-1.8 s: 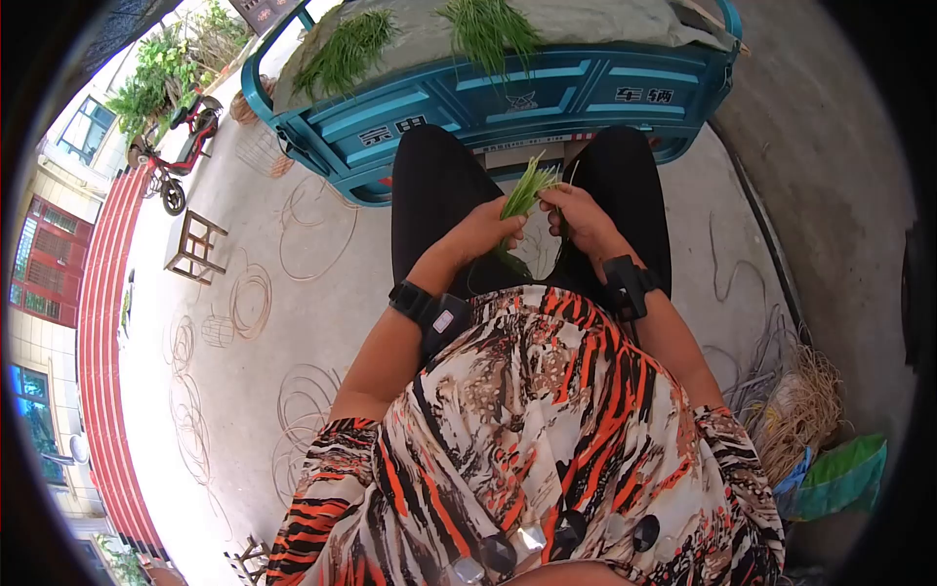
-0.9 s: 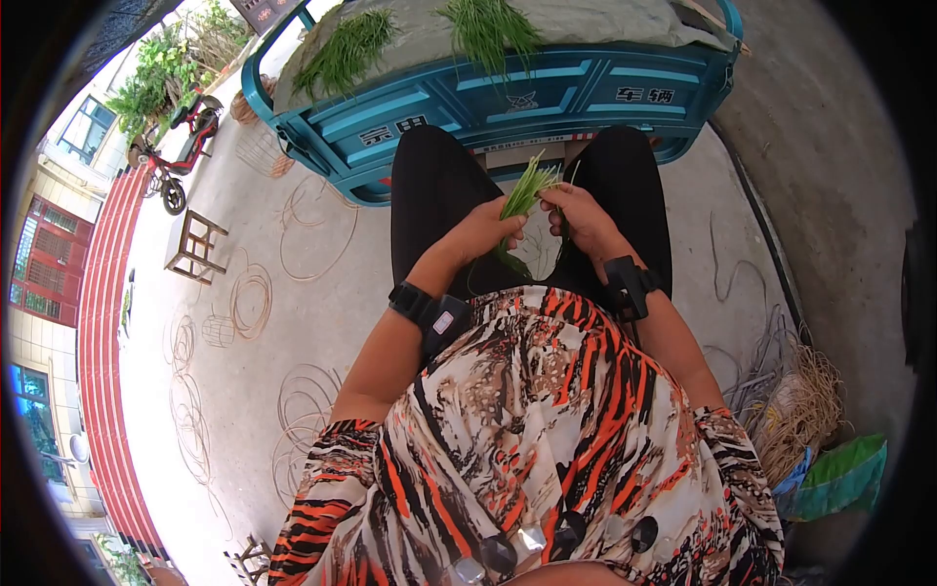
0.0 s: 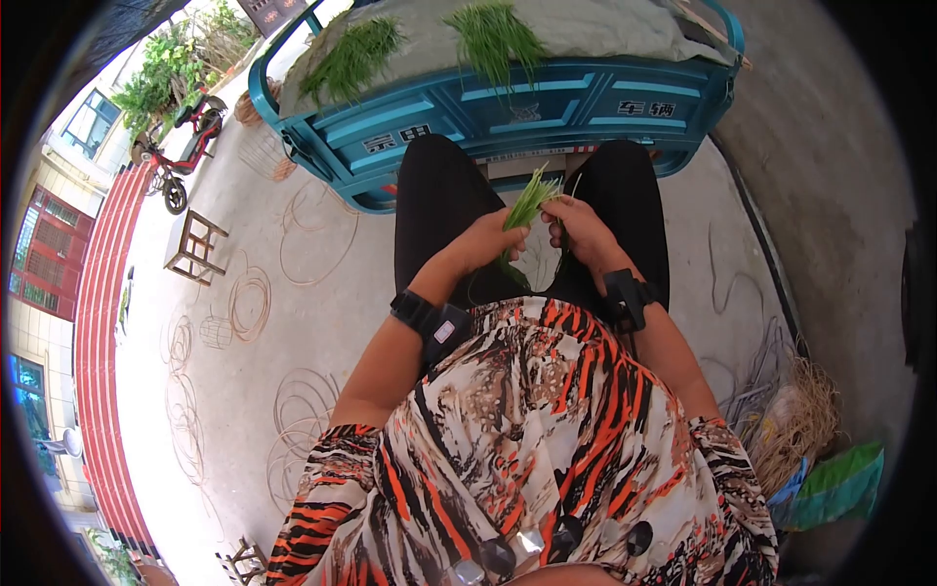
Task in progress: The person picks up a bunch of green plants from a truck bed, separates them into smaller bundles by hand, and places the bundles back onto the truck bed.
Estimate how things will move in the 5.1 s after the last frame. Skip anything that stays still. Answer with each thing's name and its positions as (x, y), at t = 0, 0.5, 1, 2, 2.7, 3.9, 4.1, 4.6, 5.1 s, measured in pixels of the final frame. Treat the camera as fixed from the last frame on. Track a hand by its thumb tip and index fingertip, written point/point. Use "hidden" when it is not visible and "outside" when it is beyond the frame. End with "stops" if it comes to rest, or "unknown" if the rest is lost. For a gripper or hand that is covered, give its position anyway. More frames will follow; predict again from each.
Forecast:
bunch of green chives: (523, 212) (519, 206) (513, 201) (516, 195) (514, 194) (511, 191) (518, 192) (528, 200) (521, 195)
left hand: (527, 231)/(529, 230) (521, 220)/(526, 223) (519, 209)/(526, 207) (526, 204)/(533, 200) (522, 205)/(530, 206) (524, 197)/(527, 200) (526, 201)/(531, 205) (534, 211)/(539, 217) (526, 204)/(533, 208)
right hand: (545, 204)/(547, 211) (546, 199)/(544, 202) (559, 183)/(547, 189) (551, 182)/(540, 193) (568, 175)/(556, 185) (565, 177)/(552, 190) (581, 172)/(568, 181) (547, 181)/(551, 195) (566, 176)/(551, 186)

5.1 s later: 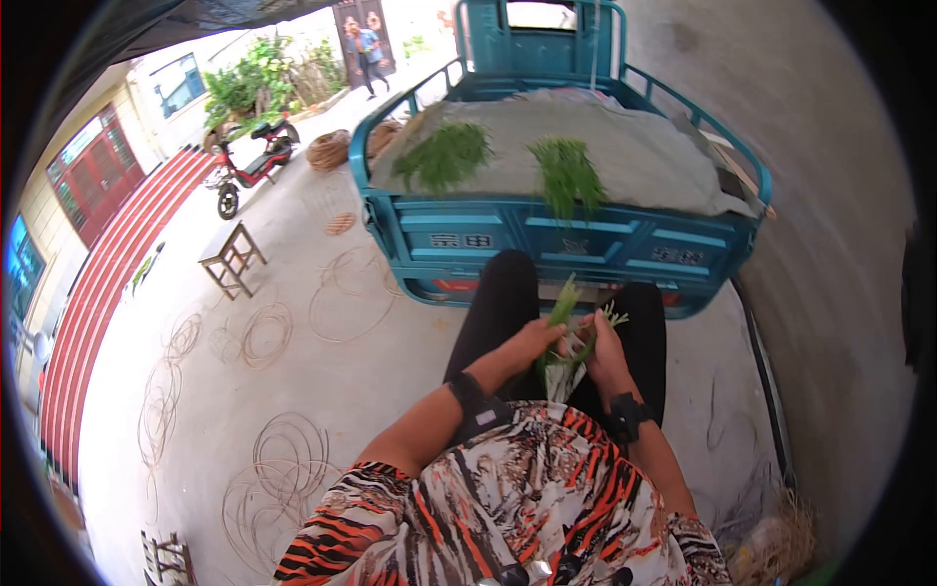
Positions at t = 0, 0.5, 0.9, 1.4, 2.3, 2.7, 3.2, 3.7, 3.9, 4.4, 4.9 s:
bunch of green chives: (562, 321) (561, 320) (567, 324) (566, 325) (568, 317) (575, 330) (572, 329) (578, 324) (580, 326) (572, 329) (565, 310)
left hand: (566, 329)/(570, 333) (565, 328)/(568, 333) (568, 333)/(571, 339) (567, 331)/(570, 338) (567, 332)/(575, 335) (572, 344)/(570, 354) (566, 337)/(564, 347) (562, 323)/(559, 331) (561, 322)/(562, 330) (554, 312)/(565, 315) (557, 327)/(566, 320)
right hand: (601, 311)/(587, 317) (594, 310)/(583, 316) (591, 312)/(578, 315) (588, 311)/(573, 315) (598, 307)/(574, 317) (602, 307)/(589, 311) (602, 311)/(589, 315) (601, 310)/(584, 307) (600, 308)/(583, 304) (599, 312)/(580, 308) (581, 318)/(574, 321)

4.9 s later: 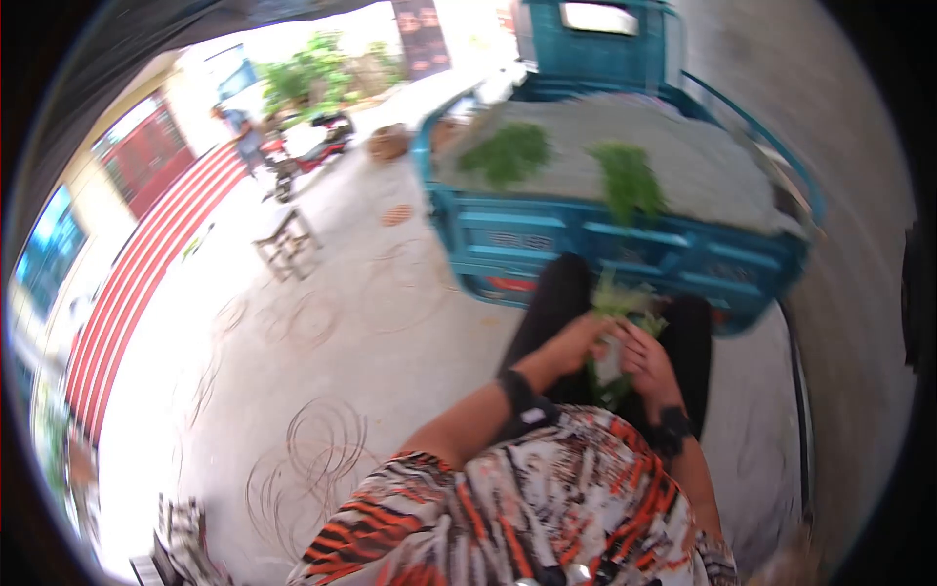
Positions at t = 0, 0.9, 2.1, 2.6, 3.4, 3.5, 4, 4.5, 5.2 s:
bunch of green chives: (621, 316) (642, 334) (640, 341) stops
left hand: (612, 332)/(621, 327) (613, 322)/(621, 328) (617, 321)/(622, 333) (622, 330)/(625, 341) (621, 329)/(625, 347) stops
right hand: (635, 325)/(628, 328) (674, 311)/(660, 315) (647, 316)/(636, 322) (641, 317)/(627, 320) (632, 321)/(628, 340) (631, 323)/(629, 341) (640, 318)/(628, 327) (646, 316)/(636, 330) (638, 320)/(628, 327)

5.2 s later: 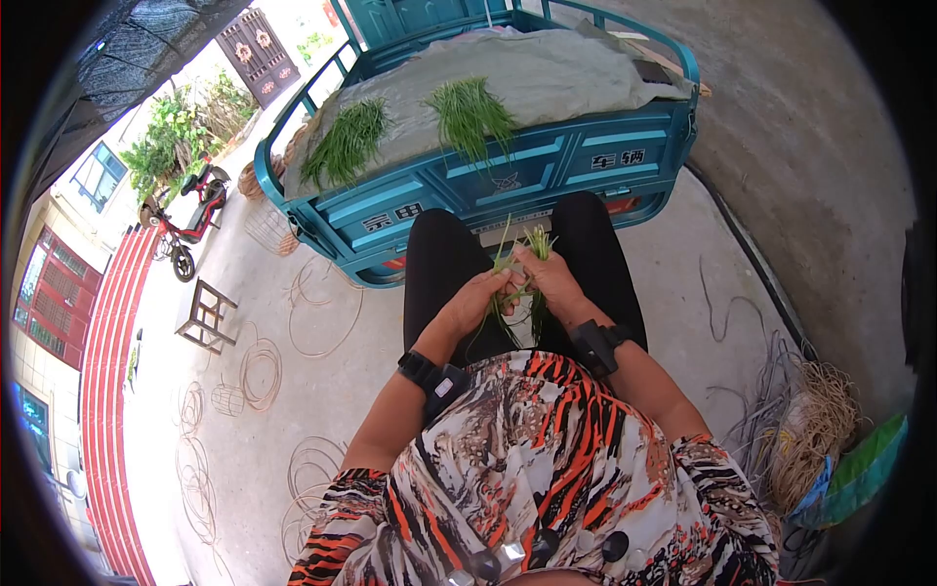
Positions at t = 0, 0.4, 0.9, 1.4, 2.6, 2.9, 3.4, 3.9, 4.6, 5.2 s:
bunch of green chives: (534, 274) (533, 273) (539, 272) (539, 270) (527, 260) (521, 268) (519, 270) (496, 258) (510, 258) (526, 264)
left hand: (507, 270)/(522, 284) (513, 275)/(526, 287) (508, 277)/(521, 286) (518, 293)/(528, 297) (492, 258)/(502, 244) (524, 281)/(531, 280) (521, 281)/(520, 294) (499, 261)/(505, 277) (512, 268)/(515, 284) (524, 282)/(523, 287)
right hand: (521, 248)/(515, 259) (524, 245)/(515, 260) (529, 237)/(517, 246) (533, 238)/(520, 250) (542, 209)/(528, 226) (517, 231)/(514, 251) (586, 215)/(572, 225) (564, 227)/(549, 232) (517, 244)/(502, 242) (544, 234)/(531, 241)

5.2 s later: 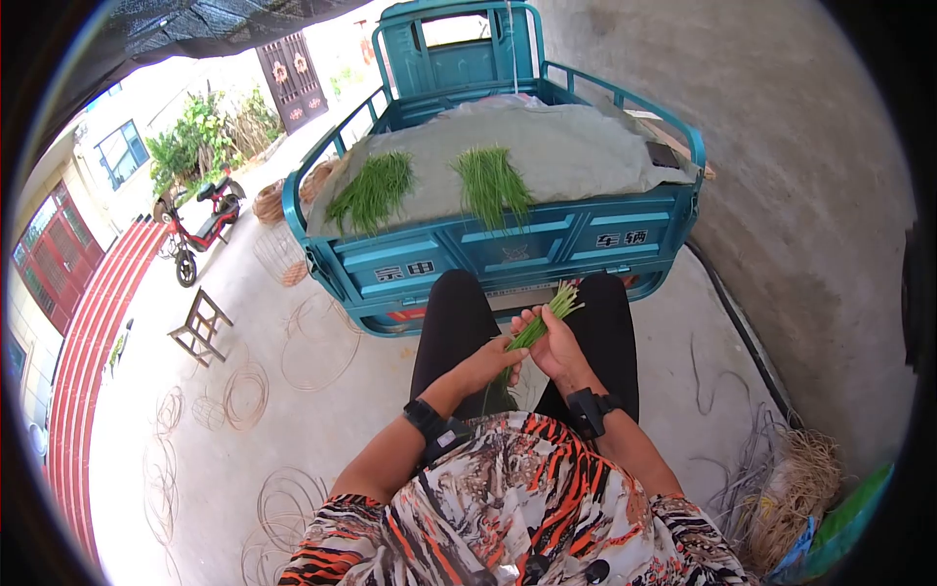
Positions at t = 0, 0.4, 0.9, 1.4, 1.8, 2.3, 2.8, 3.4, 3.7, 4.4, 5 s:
bunch of green chives: (529, 333) (533, 335) (502, 262) (452, 145) (454, 120) (476, 169) hidden hidden hidden hidden hidden
bunch of green chives: hidden hidden hidden hidden hidden hidden hidden (386, 172) (390, 174) (407, 182) (391, 162)
left hand: (526, 349)/(524, 353) (532, 354)/(534, 355) (510, 257)/(513, 266) (463, 131)/(469, 139) (461, 102)/(464, 108) (475, 143)/(464, 146) (407, 165)/(389, 168) (392, 159)/(383, 164) (395, 172)/(386, 167) (427, 176)/(404, 169) (397, 140)/(398, 144)
right hand: (548, 306)/(536, 312) (545, 309)/(536, 316) (569, 265)/(536, 274) (569, 254)/(552, 253) (576, 262)/(562, 263) (579, 257)/(567, 256) (593, 259)/(579, 257) stops

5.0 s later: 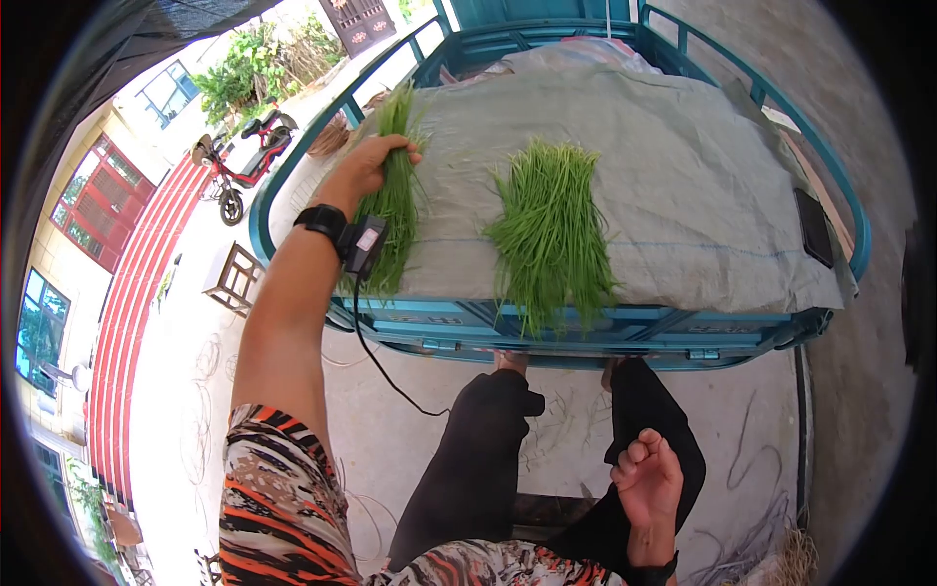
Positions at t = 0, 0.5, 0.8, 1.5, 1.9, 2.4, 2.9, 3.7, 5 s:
bunch of green chives: (395, 176) (366, 169) (445, 175) (412, 191) (332, 264) (525, 451) (531, 432) (535, 422) (543, 428)
left hand: (405, 138)/(407, 143) (391, 149)/(383, 157) (473, 164)/(467, 167) (441, 174)/(434, 175) (350, 207)/(348, 221) (552, 447)/(553, 448) (556, 435)/(555, 434) (553, 426)/(565, 416) (558, 425)/(569, 427)
right hand: (665, 444)/(647, 436) (651, 447)/(635, 442) (651, 442)/(635, 439) (649, 443)/(633, 439) (645, 446)/(627, 442) (623, 409)/(610, 408) (592, 408)/(589, 410) (624, 400)/(613, 398) (587, 406)/(578, 413)

